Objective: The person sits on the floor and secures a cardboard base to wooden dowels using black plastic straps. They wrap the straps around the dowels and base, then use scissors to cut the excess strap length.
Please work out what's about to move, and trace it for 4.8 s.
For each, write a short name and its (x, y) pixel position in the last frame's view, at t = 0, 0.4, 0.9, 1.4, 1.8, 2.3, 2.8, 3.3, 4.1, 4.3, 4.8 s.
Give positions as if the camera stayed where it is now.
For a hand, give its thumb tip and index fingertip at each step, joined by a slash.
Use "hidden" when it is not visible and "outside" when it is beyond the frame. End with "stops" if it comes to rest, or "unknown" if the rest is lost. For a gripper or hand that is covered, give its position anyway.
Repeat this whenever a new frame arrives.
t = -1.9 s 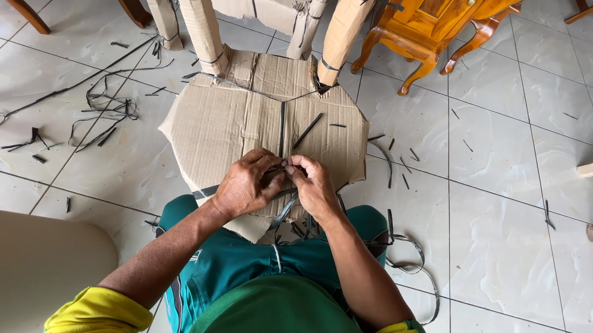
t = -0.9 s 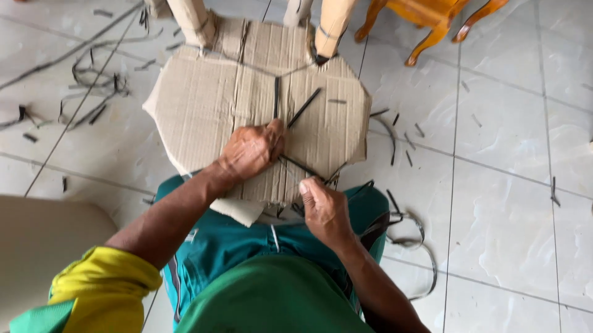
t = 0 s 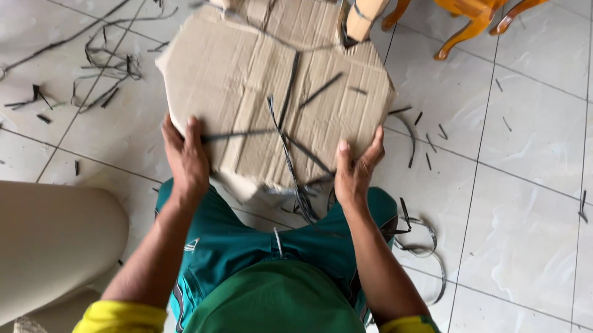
cardboard-wrapped wooden chair: (276, 95) (275, 87) (270, 94) (256, 104) (252, 87) (270, 88) (275, 93) (271, 85) stops
red-handled scissors: (376, 296) (376, 296) (376, 296) (376, 296) (375, 280) (387, 285) (398, 289) (405, 215) (305, 159) (310, 153) (359, 127)
long black plastic strap: (298, 190) (298, 190) (286, 215) (264, 225) (256, 225) (256, 225) (267, 246) (241, 220) (241, 196) (237, 201) (267, 209)
left hand: (192, 116)/(173, 106) (177, 95)/(168, 81) (168, 104)/(165, 91) (190, 146)/(196, 141) (194, 138)/(200, 135) (205, 145)/(207, 145) (294, 174)/(264, 167) (251, 143)/(256, 152) (249, 145)/(253, 142) (254, 160)/(260, 157) (218, 155)/(193, 130)
right hand: (342, 142)/(379, 126) (318, 183)/(327, 167) (294, 222)/(285, 205) (279, 268)/(278, 242) (378, 278)/(398, 276) (360, 289)/(373, 293) (383, 293)/(378, 290) (418, 233)/(388, 208) (306, 154)/(298, 166) (320, 148)/(302, 152) (360, 123)/(348, 110)

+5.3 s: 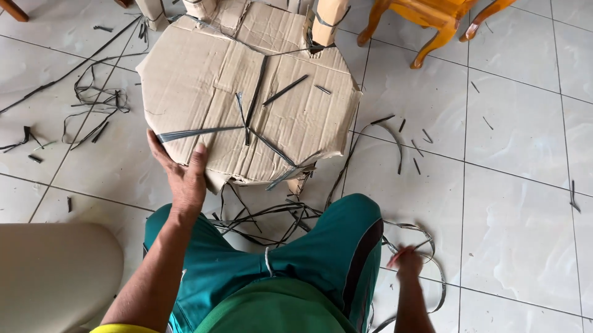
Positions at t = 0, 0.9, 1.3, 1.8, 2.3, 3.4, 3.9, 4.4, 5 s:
cardboard-wrapped wooden chair: (248, 94) (243, 100) (245, 101) (257, 105) (260, 110) (255, 104) (255, 107) (267, 111) (253, 109)
left hand: (202, 146)/(149, 131) (185, 83)/(146, 72) (161, 84)/(164, 93) (180, 111)/(164, 115) (256, 44)/(225, 18) (251, 136)/(245, 89) (252, 190)/(249, 161) (163, 152)/(139, 127) (186, 142)/(172, 138)
right hand: (405, 257)/(405, 252) (327, 84)/(360, 63) (326, 74)/(354, 70) (330, 59)/(343, 57) (317, 59)/(324, 44) (315, 56)/(330, 40) (311, 57)/(327, 39) (313, 61)/(328, 48) (311, 68)/(327, 49)

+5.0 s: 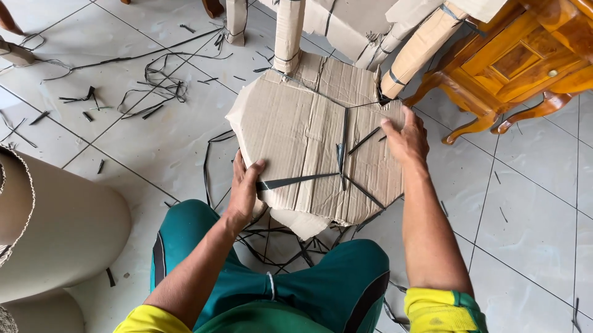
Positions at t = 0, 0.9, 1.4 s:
left hand: (269, 158)/(245, 146) (258, 159)/(241, 144) (236, 176)/(228, 167)
right hand: (386, 121)/(403, 109) (403, 126)/(411, 137) (402, 127)/(413, 139)

